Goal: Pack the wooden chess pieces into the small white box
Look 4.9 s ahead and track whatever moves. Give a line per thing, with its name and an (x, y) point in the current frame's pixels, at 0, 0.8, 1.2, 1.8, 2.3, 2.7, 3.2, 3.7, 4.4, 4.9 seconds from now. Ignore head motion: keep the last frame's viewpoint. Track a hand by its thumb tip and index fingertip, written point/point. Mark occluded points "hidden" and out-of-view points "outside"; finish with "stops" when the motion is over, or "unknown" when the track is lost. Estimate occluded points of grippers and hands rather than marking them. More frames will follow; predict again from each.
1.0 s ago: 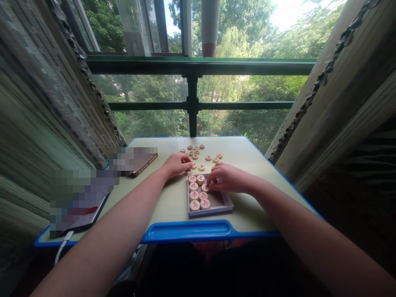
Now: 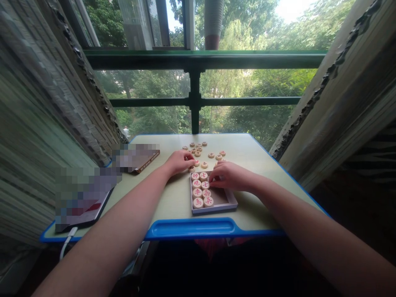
round wooden chess piece: (222, 153) (224, 153) (226, 154) (226, 155) (218, 157) (208, 184) stops
right hand: (211, 184)/(209, 185) (226, 153)/(221, 153) (225, 153)/(225, 152) (225, 153)/(225, 152) (217, 157)/(217, 155) (208, 188)/(206, 186) (208, 187)/(205, 185) stops

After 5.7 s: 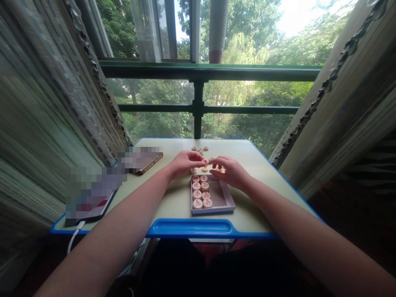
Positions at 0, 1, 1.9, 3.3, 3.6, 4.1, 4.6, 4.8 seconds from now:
round wooden chess piece: (205, 163) (211, 164) (207, 191) (214, 180) (212, 186) (211, 187) (213, 190) (212, 187)
right hand: (211, 170)/(208, 167) (212, 167)/(212, 164) (208, 196)/(208, 189) (214, 184)/(212, 184) (213, 191)/(206, 187) (215, 191)/(208, 191) (215, 194)/(212, 192) (213, 192)/(210, 188)

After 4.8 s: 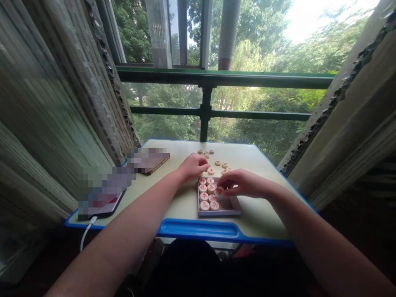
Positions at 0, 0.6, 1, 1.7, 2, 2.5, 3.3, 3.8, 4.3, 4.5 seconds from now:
round wooden chess piece: (220, 190) (214, 195) stops
left hand: (210, 165)/(208, 168) (210, 165)/(208, 168) (209, 165)/(208, 168) (209, 170)/(212, 171) (208, 172)/(212, 176) (204, 170)/(211, 174) (195, 155)/(199, 153) (188, 165)/(190, 160) (196, 169)/(198, 165) (196, 166)/(196, 164)
right hand: (221, 195)/(217, 190) (219, 201)/(215, 193) (218, 197)/(216, 195) (222, 186)/(218, 188) (219, 184)/(216, 187) (221, 178)/(218, 180) (228, 160)/(224, 159) (232, 158)/(228, 162) (234, 163)/(229, 167) (230, 167)/(227, 168)

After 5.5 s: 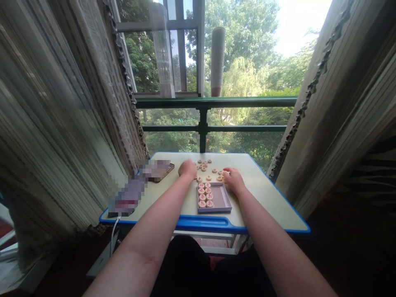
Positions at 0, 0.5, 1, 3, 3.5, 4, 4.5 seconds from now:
left hand: (194, 166)/(193, 163) (200, 158)/(198, 157) (203, 159)/(203, 161) (187, 165)/(183, 171) (184, 163)/(185, 167) (188, 159)/(182, 156) (200, 167)/(196, 160)
right hand: (224, 171)/(222, 169) (220, 173)/(218, 169) (217, 169)/(212, 171) (241, 162)/(248, 171) (254, 161)/(249, 164) (259, 159)/(241, 157) (259, 157)/(237, 153)

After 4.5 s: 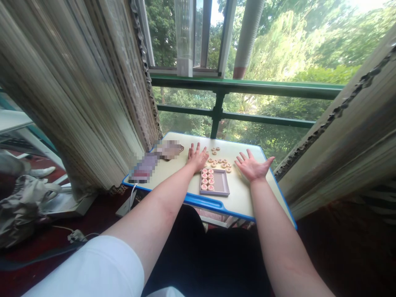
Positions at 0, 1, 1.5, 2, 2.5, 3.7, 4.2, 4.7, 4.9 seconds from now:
left hand: (209, 154)/(206, 147) (210, 155)/(208, 152) (208, 154)/(208, 153) (204, 154)/(204, 153) (198, 155)/(202, 151) (200, 156)/(203, 156) (203, 157)/(205, 157) stops
right hand: (271, 155)/(248, 147) (220, 167)/(219, 165) (226, 163)/(220, 160) (221, 161)/(217, 161) (218, 171)/(219, 170) (228, 160)/(224, 161) (231, 163)/(226, 161) (229, 163)/(226, 161) (230, 159)/(227, 160)

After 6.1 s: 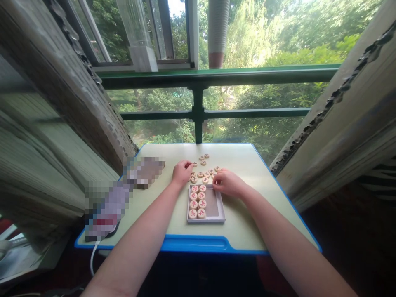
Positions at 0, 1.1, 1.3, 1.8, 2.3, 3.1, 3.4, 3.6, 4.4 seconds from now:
right hand: (215, 186)/(215, 189) (209, 189)/(206, 190) (209, 189)/(206, 190) (207, 189)/(207, 192) (208, 195)/(208, 197) (208, 201)/(209, 202) (208, 203)/(209, 204) (208, 202)/(209, 204) (206, 189)/(207, 190)

